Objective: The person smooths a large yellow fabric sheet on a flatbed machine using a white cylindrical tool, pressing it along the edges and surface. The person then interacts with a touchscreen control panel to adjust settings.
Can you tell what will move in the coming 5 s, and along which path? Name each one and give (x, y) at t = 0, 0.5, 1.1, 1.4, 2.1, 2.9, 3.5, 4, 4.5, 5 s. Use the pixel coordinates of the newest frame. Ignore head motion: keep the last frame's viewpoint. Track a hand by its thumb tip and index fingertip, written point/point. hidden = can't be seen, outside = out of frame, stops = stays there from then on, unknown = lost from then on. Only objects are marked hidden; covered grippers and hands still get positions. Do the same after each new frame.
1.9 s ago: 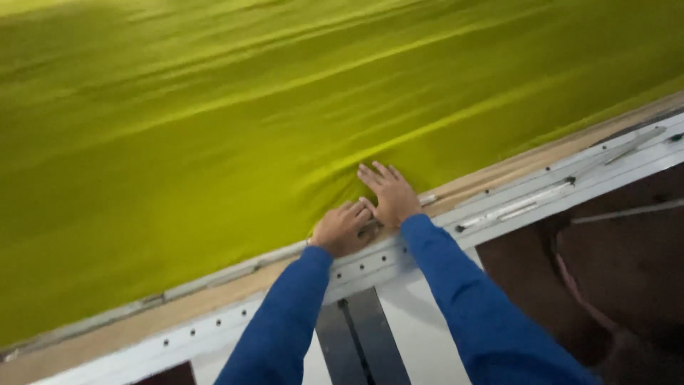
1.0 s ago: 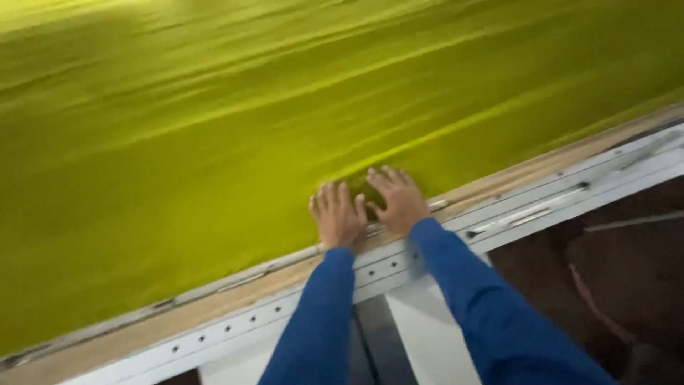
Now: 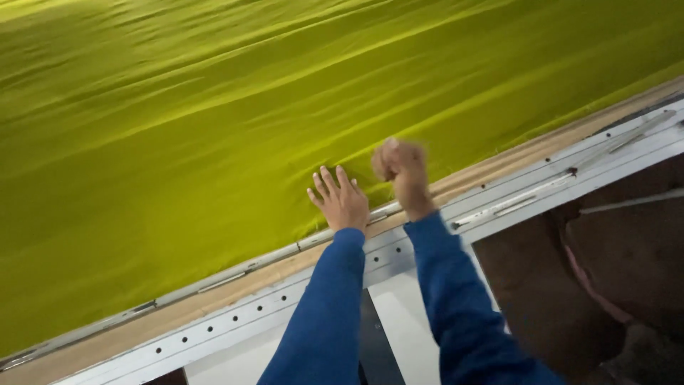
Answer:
white cylindrical fabric clamp: (513, 199) (513, 199) (513, 199) (513, 199) (508, 199) (458, 153) (476, 166) (472, 150) (489, 155) (482, 165)
left hand: (351, 182)/(339, 170) (353, 180)/(338, 169) (355, 180)/(338, 164) (361, 178)/(337, 165) (504, 213)/(499, 200) (452, 169)/(442, 167) (479, 181)/(467, 169) (477, 173)/(464, 163) (488, 163)/(488, 155) (481, 180)/(483, 165)
right hand: (394, 140)/(396, 170) (383, 185)/(383, 170) (385, 190)/(383, 169) (404, 196)/(399, 175) (475, 170)/(474, 169) (505, 157)/(509, 158) (509, 174)/(510, 163) (504, 151)/(507, 148) (537, 157)/(533, 156) (519, 167)/(519, 165)

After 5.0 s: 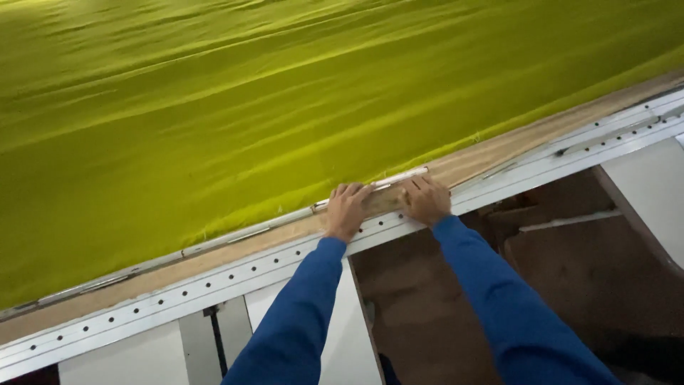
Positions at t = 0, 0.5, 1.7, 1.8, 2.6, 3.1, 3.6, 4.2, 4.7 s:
left hand: (368, 202)/(372, 188) (364, 204)/(369, 193) (364, 205)/(368, 197) (363, 209)/(362, 194) (348, 171)/(333, 168) (355, 173)/(337, 152) (361, 171)/(346, 156) (357, 169)/(348, 157) (355, 170)/(349, 162)
right hand: (405, 191)/(406, 189) (356, 171)/(355, 171) (360, 181)/(355, 171) (360, 181)/(356, 172) (361, 183)/(358, 171) (357, 181)/(358, 171) (363, 165)/(362, 163) (365, 156)/(368, 166) (429, 183)/(432, 180)

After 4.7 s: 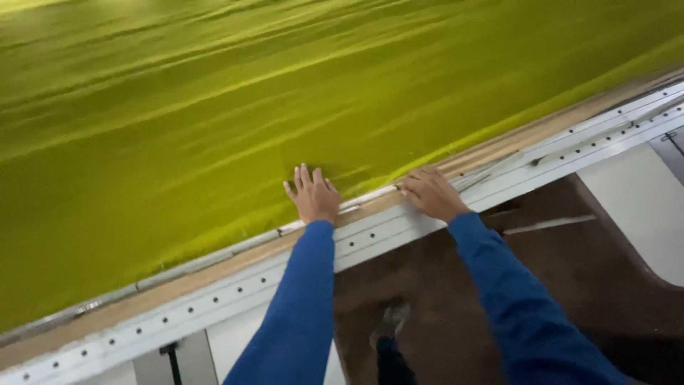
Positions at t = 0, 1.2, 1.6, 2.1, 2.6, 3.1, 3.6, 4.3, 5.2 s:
white cylindrical fabric clamp: (479, 182) (479, 182) (485, 178) (449, 191) (448, 159) (444, 166) (447, 165) (451, 163) (454, 159)
left hand: (325, 182)/(319, 174) (414, 183)/(407, 183) (475, 181)/(467, 177) (440, 202)/(437, 192) (441, 169)/(441, 157) (437, 177)/(443, 164) (440, 177)/(443, 169) (447, 176)/(452, 166) (455, 172)/(453, 169)
right hand: (402, 194)/(405, 191) (442, 162)/(438, 155) (488, 151)/(483, 154) (495, 156)/(488, 157) (498, 164)/(495, 170) (442, 151)/(439, 145) (475, 156)/(474, 152) (481, 169)/(483, 168) (467, 131)/(475, 146)

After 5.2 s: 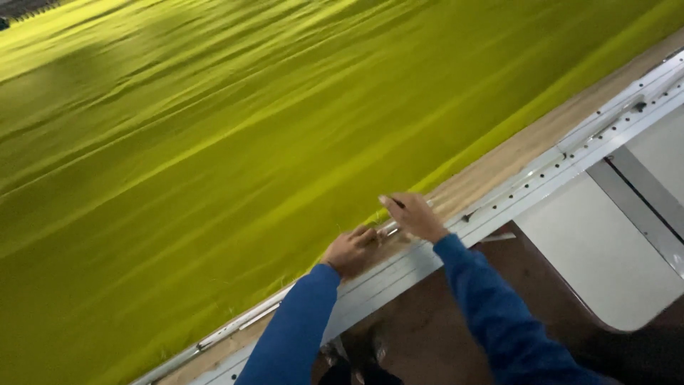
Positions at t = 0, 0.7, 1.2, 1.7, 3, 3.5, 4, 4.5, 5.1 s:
white cylindrical fabric clamp: (376, 235) (376, 235) (375, 236) (372, 237) (386, 233) (390, 240) stops
white cylindrical fabric clamp: (515, 186) (515, 186) (515, 186) (515, 186) (515, 186) (515, 186) (515, 186) (503, 188) (469, 169)
left hand: (379, 250)/(376, 247) (381, 248)/(377, 246) (381, 252)/(378, 238) (381, 254)/(380, 238) (405, 233)/(402, 227) (464, 197)/(460, 190) (491, 197)/(485, 189) (499, 197)/(493, 190) (464, 177)/(460, 173)
right hand: (385, 203)/(397, 217) (375, 194)/(386, 205) (373, 198)/(383, 210) (373, 195)/(383, 208) (445, 181)/(453, 183) (489, 172)/(491, 172) (486, 168)/(485, 156) (512, 157)/(510, 157) (514, 152)/(510, 153)

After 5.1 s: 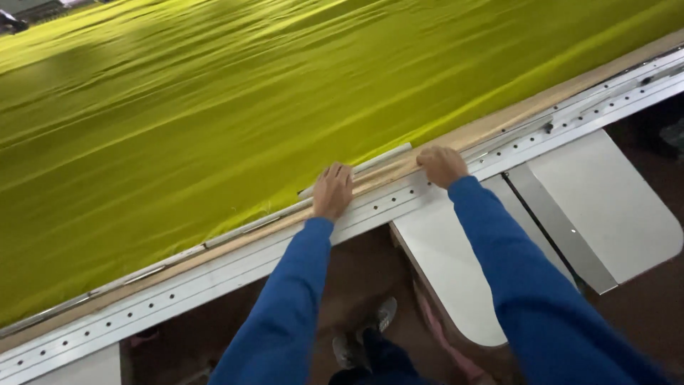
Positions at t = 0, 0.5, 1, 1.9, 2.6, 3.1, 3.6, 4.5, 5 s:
white cylindrical fabric clamp: (355, 170) (380, 174) (376, 179) stops
white cylindrical fabric clamp: (504, 145) (504, 145) (504, 145) (504, 145) (504, 145) (504, 145) (504, 145) (504, 148) (452, 142)
left hand: (350, 177)/(348, 173) (379, 179)/(379, 173) (371, 184)/(372, 179) (375, 178)/(367, 178) (369, 181)/(364, 173) (369, 183)/(366, 179) (370, 182)/(366, 178) (503, 164)/(497, 150) (444, 153)/(441, 144)
right hand: (425, 163)/(422, 164) (421, 178)/(420, 176) (372, 153)/(370, 144) (368, 160)/(369, 138) (363, 160)/(367, 136) (360, 155)/(367, 133) (361, 159)/(366, 135) (504, 145)/(500, 144) (504, 131)/(498, 133)

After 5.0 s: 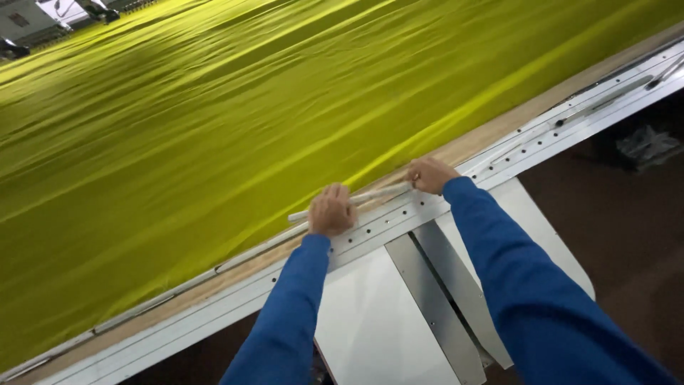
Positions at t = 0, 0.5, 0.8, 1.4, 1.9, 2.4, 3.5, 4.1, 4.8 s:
white cylindrical fabric clamp: (351, 201) (356, 170) (373, 169) (372, 188) stops
left hand: (348, 208)/(345, 199) (354, 178)/(349, 175) (367, 178)/(367, 171) (368, 202)/(373, 188) (373, 201)/(373, 193) (348, 167)/(334, 167) (353, 172)/(339, 162) (353, 172)/(340, 161) (452, 158)/(446, 156)
right hand: (411, 182)/(407, 182) (390, 184)/(396, 171) (406, 179)/(408, 174) (395, 169)/(400, 168) (360, 167)/(360, 152) (361, 171)/(361, 151) (382, 144)/(387, 162) (413, 157)/(414, 150) (472, 142)/(470, 139)

